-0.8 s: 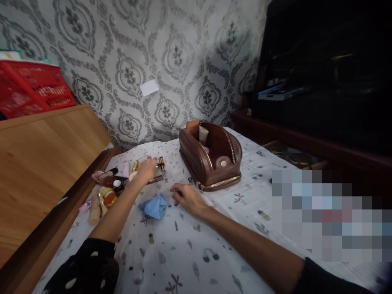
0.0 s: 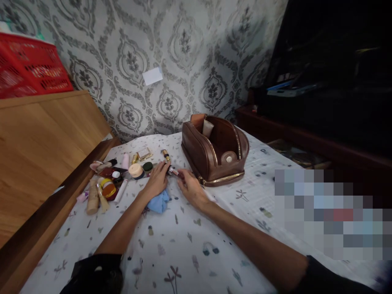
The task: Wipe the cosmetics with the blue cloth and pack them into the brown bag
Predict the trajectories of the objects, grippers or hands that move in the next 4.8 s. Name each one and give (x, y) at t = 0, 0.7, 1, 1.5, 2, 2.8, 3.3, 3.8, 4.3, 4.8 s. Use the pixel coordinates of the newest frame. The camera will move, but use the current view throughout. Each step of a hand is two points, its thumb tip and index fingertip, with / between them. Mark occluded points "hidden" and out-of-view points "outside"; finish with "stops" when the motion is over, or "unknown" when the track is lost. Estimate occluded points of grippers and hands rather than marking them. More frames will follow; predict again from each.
blue cloth: (159, 203) (159, 203) (159, 203) (158, 198) (164, 185) (159, 187) (150, 189) (154, 197) (153, 196) (151, 195)
dark bottle with silver collar and clear cap: (173, 171) (173, 176) (173, 177) (172, 179) (171, 189) (174, 192) (167, 193) (171, 195) (166, 195) (171, 193)
left hand: (162, 177)/(169, 162) (151, 177)/(157, 167) (150, 175)/(152, 166) (154, 199)/(160, 193) (164, 183)/(164, 187) (164, 189)/(168, 182) (153, 181)/(151, 190) (162, 186)/(161, 193) (153, 181)/(151, 193) (164, 192)/(167, 185)
right hand: (179, 180)/(175, 171) (179, 181)/(175, 175) (179, 182)/(175, 176) (178, 183)/(174, 179) (174, 192)/(170, 190) (173, 191)/(172, 193) (171, 193)/(173, 192) (172, 198)/(171, 196) (170, 198)/(170, 197) (169, 195)/(166, 193)

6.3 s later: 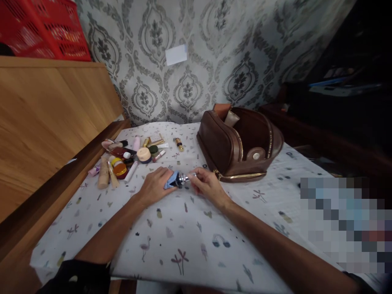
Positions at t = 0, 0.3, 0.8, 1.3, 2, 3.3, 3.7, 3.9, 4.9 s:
dark bottle with silver collar and clear cap: (183, 179) (189, 176) (190, 168) (181, 176) (182, 180) (178, 173) (178, 174) (178, 175) (174, 175)
left hand: (177, 185)/(172, 178) (184, 187)/(177, 178) (186, 185)/(181, 185) unknown
right hand: (186, 175)/(190, 180) (182, 181)/(185, 183) (187, 175)/(184, 170) (182, 180)/(178, 182) (179, 192)/(184, 186) (183, 178)/(184, 175) (185, 178)/(182, 183) (185, 176)/(179, 187) (181, 183)/(180, 187)

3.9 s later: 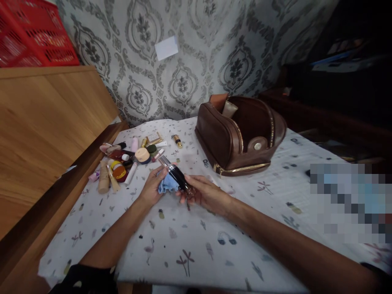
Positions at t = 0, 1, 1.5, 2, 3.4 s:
blue cloth: (168, 185) (168, 187) (169, 190) hidden (175, 195)
dark bottle with silver collar and clear cap: (176, 174) (173, 174) (173, 174) (179, 173) (186, 186)
right hand: (183, 175)/(179, 186) (179, 182)/(180, 185) (181, 179)/(176, 187) (180, 184)/(177, 190) (186, 179)/(187, 181)

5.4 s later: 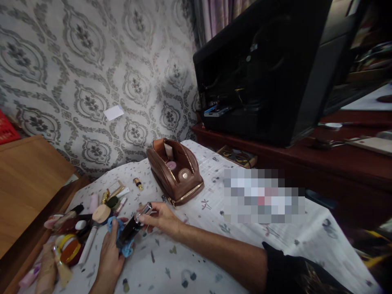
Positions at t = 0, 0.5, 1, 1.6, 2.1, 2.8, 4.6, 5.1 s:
blue cloth: (121, 237) (120, 226) (129, 227) (126, 213) (132, 212) hidden (128, 220) (128, 220)
dark bottle with silver collar and clear cap: (135, 224) (129, 229) (129, 229) (140, 220) (141, 215) (179, 144) hidden hidden
left hand: (117, 218)/(126, 220) (106, 216)/(120, 215) (118, 216)/(120, 216) (127, 220)/(128, 209) (126, 211)/(128, 201) (166, 162)/(167, 167) unknown
right hand: (137, 219)/(138, 215) (131, 235)/(130, 222) (131, 232)/(133, 221) (136, 219)/(143, 217) (137, 214)/(145, 213) (172, 147)/(175, 146) (166, 157)/(168, 145) (166, 157)/(167, 145)

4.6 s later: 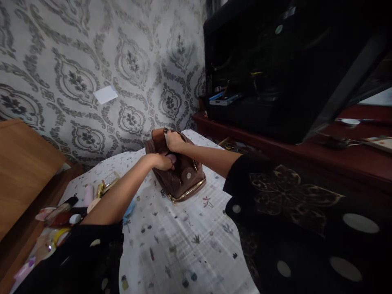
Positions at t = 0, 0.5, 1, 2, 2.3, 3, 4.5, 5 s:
right hand: (166, 149)/(168, 136) (166, 149)/(167, 136) (168, 147)/(168, 134) (164, 137)/(160, 138) (150, 210)/(148, 214) (138, 222)/(133, 223) (140, 222)/(134, 224) (143, 222)/(134, 223)

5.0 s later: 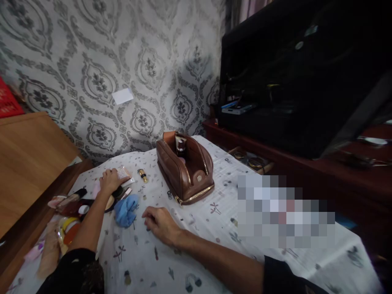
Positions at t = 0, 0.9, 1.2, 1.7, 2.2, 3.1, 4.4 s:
blue cloth: (126, 210) (126, 210) (126, 210) (131, 210) (126, 206) (127, 220) (127, 217)
square rose-gold compact: (123, 174) (134, 185) (137, 200) (144, 216) (145, 217) (135, 234) (148, 204)
left hand: (127, 175)/(116, 173) (135, 186)/(131, 176) (132, 188)/(135, 187) (127, 205)/(132, 201) (124, 208)/(126, 202) (129, 216)/(130, 223) (131, 219)/(133, 207)
right hand: (148, 220)/(140, 220) (148, 218)/(141, 218) (156, 201)/(151, 196) (148, 210)/(145, 197) (146, 219)/(144, 199) (135, 236)/(135, 220) (147, 203)/(153, 200)

